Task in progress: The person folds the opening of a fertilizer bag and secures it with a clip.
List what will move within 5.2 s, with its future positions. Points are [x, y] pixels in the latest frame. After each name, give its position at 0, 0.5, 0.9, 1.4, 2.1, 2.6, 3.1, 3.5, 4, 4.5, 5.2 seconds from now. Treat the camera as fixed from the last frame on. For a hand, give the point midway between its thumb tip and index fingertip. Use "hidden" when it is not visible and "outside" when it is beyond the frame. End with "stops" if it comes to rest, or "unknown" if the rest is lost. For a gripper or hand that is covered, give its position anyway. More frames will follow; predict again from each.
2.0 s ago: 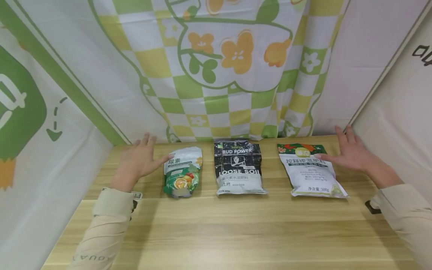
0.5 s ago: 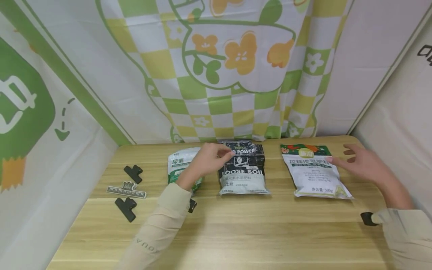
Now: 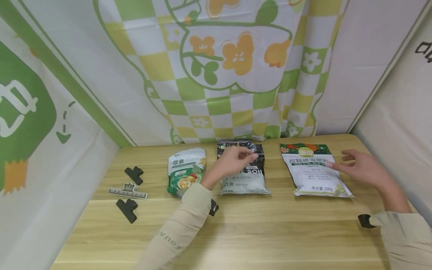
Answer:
white fertilizer bag with green floral top: [315, 171] [315, 171] [314, 171] [314, 171] [315, 172] [315, 171] [315, 171] [315, 169] [307, 165] [296, 162] [275, 168]
left hand: [250, 155] [262, 158] [270, 159] [281, 165] [286, 167] [290, 172] [289, 173] [288, 170] [279, 163] [268, 161] [246, 171]
right hand: [327, 157] [326, 166] [323, 170] [322, 173] [322, 176] [321, 176] [323, 176] [323, 171] [317, 165] [305, 163] [285, 175]

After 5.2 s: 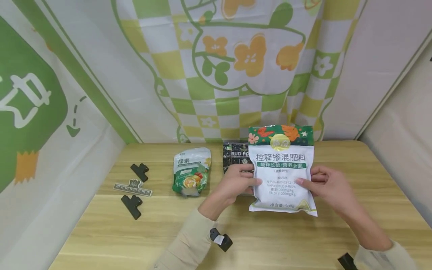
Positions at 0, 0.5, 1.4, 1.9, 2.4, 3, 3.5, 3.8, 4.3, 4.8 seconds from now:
white fertilizer bag with green floral top: [281, 171] [270, 176] [260, 193] [256, 197] [254, 202] [253, 204] [253, 202] [253, 199] stops
left hand: [253, 172] [240, 178] [231, 195] [227, 198] [225, 201] [230, 196] [231, 187] [226, 190] [217, 189] [218, 189]
right hand: [292, 179] [280, 187] [269, 200] [264, 203] [265, 206] [264, 201] [266, 190] [267, 185] stops

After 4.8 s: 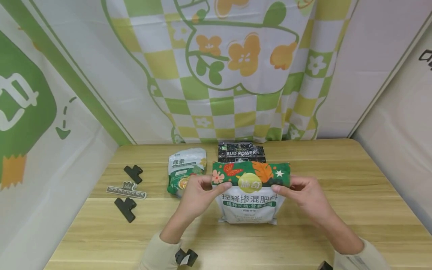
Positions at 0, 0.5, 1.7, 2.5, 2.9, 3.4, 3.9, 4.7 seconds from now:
white fertilizer bag with green floral top: [250, 197] [249, 197] [250, 203] [250, 208] [250, 207] [246, 210] [242, 214] [240, 219]
left hand: [213, 190] [219, 188] [225, 187] [223, 198] [222, 196] [219, 193] [215, 194] [214, 195]
right hand: [266, 186] [274, 188] [266, 188] [265, 197] [268, 195] [268, 197] [263, 193] [261, 196]

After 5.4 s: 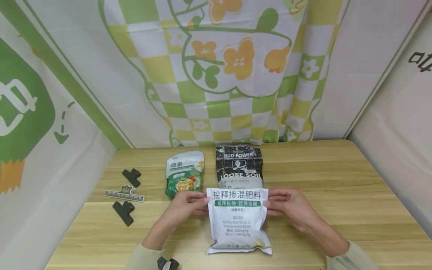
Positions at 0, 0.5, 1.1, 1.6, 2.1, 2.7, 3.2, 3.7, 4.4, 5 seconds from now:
black plastic clip: [132, 177] [132, 177] [132, 177] [132, 177] [132, 177] [134, 177] [137, 175] [137, 165] [167, 162] [185, 168]
left hand: [204, 196] [195, 192] [167, 167] [150, 157] [139, 162] [134, 171] [135, 169] [134, 161] [163, 156] [183, 164]

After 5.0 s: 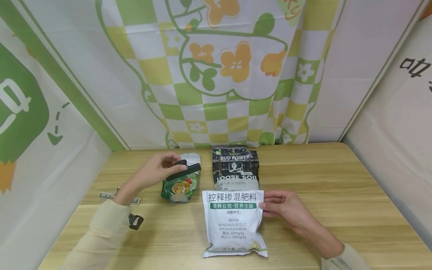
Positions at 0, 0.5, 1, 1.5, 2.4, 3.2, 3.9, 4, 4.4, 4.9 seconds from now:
black plastic clip: [182, 170] [198, 170] [210, 171] [224, 170] [232, 175] [234, 184] [238, 192] [238, 193] [238, 196] [237, 198]
left hand: [179, 166] [198, 167] [211, 169] [220, 167] [224, 175] [228, 183] [233, 187] [233, 188] [232, 190] [230, 193]

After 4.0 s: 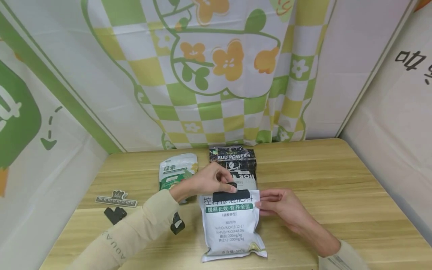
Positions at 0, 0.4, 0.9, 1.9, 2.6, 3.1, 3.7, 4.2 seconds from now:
left hand: [229, 188] [228, 190] [227, 194] [227, 194] [199, 199] [201, 224] [215, 234] [218, 231]

